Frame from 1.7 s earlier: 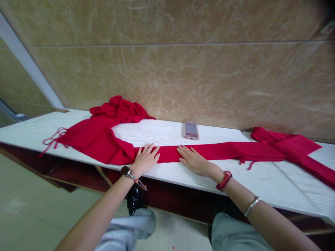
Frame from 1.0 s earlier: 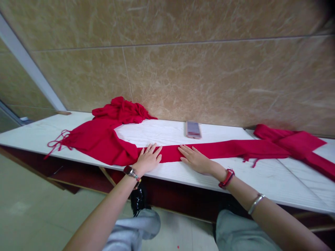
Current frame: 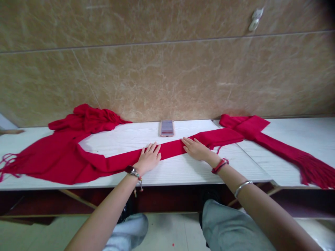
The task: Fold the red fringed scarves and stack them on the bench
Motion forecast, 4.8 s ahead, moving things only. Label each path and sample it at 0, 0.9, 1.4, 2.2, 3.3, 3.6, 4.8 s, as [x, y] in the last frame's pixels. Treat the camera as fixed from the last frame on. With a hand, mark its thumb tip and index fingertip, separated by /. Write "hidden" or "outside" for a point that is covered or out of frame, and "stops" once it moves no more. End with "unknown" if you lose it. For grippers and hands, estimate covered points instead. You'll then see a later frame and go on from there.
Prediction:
red fringed scarf: [144, 155] [147, 154] [146, 155] [147, 155] [149, 153] [160, 152] [165, 150]
left hand: [159, 153]/[160, 146] [186, 149]/[181, 140] [185, 148]/[181, 141] [184, 149]/[181, 141] [178, 155]/[177, 145] [160, 147]/[163, 145] [171, 144]/[170, 144]
right hand: [185, 147]/[181, 141] [194, 145]/[189, 141] [224, 136]/[220, 132] [212, 136]/[209, 132] [189, 151]/[184, 145] [181, 155]/[176, 154] [179, 149]/[176, 148]

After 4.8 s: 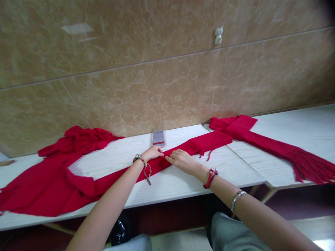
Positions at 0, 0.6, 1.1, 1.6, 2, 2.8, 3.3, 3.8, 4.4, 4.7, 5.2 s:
red fringed scarf: [157, 163] [160, 161] [160, 151] [183, 144] [163, 154] [162, 158] [154, 157] [153, 158] [155, 160] stops
left hand: [164, 155]/[162, 156] [165, 154]/[162, 156] [164, 143]/[163, 143] [202, 114]/[203, 115] [214, 142]/[209, 134] [188, 147]/[194, 142] [176, 152]/[185, 145] [184, 149]/[195, 142] [195, 153]/[197, 146] [192, 150]/[197, 147] [197, 147]/[198, 143]
right hand: [170, 161]/[168, 159] [172, 162]/[170, 161] [173, 153]/[171, 152] [218, 121]/[207, 116] [226, 137]/[215, 132] [224, 137]/[212, 135] [217, 145]/[208, 143] [226, 144]/[214, 139] [225, 145]/[214, 141] [227, 144]/[215, 140] [225, 142]/[213, 137]

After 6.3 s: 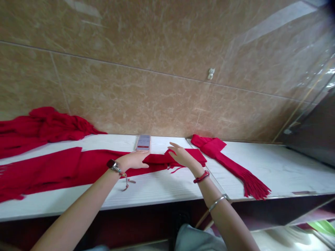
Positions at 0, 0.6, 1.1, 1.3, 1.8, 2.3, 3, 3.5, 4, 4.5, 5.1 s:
red fringed scarf: [148, 162] [122, 167] [119, 169] [118, 168] [117, 168] [124, 166] [125, 171] [127, 163] [125, 165] stops
left hand: [148, 166]/[153, 154] [86, 164]/[88, 151] [54, 171]/[59, 159] [39, 163]/[43, 160] outside/[2, 167] [106, 153]/[111, 154] [90, 172]/[91, 160] [75, 159]/[85, 155] [67, 166]/[77, 154] [64, 162]/[71, 158] [60, 177]/[76, 171]
right hand: [170, 152]/[166, 149] [137, 171]/[133, 166] [138, 170]/[133, 167] [138, 170]/[133, 167] [138, 171]/[133, 168] [146, 164]/[143, 164] [159, 164]/[152, 161] [167, 163]/[161, 159] [165, 165]/[158, 163] [157, 164]/[151, 162] [155, 167]/[147, 164]

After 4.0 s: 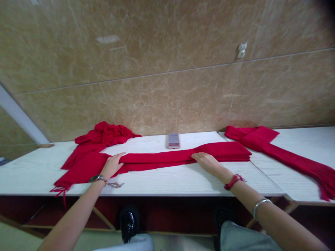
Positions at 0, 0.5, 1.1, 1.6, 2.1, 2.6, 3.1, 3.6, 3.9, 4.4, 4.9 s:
left hand: [122, 162]/[126, 153] [120, 158]/[123, 155] [120, 169]/[128, 165] [110, 165]/[122, 161] [109, 176]/[126, 167] [100, 167]/[106, 160] [118, 167]/[129, 160] [125, 171]/[135, 166] [125, 171]/[136, 169] [124, 175]/[137, 174] [123, 177]/[136, 176]
right hand: [198, 159]/[191, 157] [190, 159]/[183, 157] [188, 161]/[180, 159] [190, 162]/[179, 159] [193, 162]/[181, 159] [191, 162]/[181, 158] [192, 161]/[182, 158] [192, 161]/[182, 157] [193, 161]/[182, 158] [193, 162]/[182, 160] [194, 163]/[182, 162]

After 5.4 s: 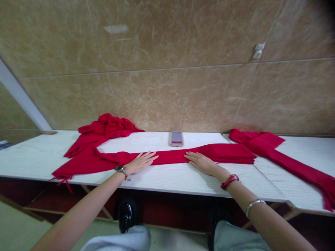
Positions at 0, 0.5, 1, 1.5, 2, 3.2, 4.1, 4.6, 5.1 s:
left hand: [153, 163]/[159, 158] [166, 156]/[168, 149] [167, 157]/[168, 151] [173, 159]/[180, 155] [181, 155]/[192, 154] [181, 153]/[192, 150] [187, 162]/[192, 155] [171, 156]/[174, 151] [165, 156]/[166, 150]
right hand: [190, 163]/[184, 156] [177, 157]/[174, 150] [187, 159]/[184, 152] [206, 159]/[195, 151] [208, 156]/[198, 152] [209, 156]/[200, 151] [196, 158]/[192, 151] [186, 157]/[187, 148] [177, 158]/[176, 152]

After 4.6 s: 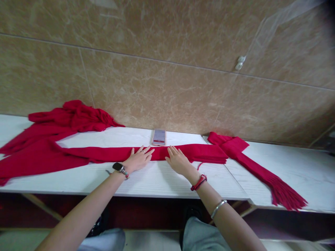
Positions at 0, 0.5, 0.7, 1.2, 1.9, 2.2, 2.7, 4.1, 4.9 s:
left hand: [150, 156]/[154, 150] [144, 156]/[146, 149] [144, 155]/[147, 148] [150, 154]/[149, 149] [177, 161]/[176, 153] [177, 161]/[176, 153] [159, 163]/[156, 153] [143, 155]/[143, 151] [153, 155]/[153, 149]
right hand: [166, 157]/[168, 148] [157, 159]/[157, 152] [177, 157]/[176, 150] [203, 151]/[204, 146] [208, 150]/[207, 146] [215, 148]/[215, 147] [160, 151]/[160, 150] [163, 158]/[161, 151] [173, 161]/[172, 154]

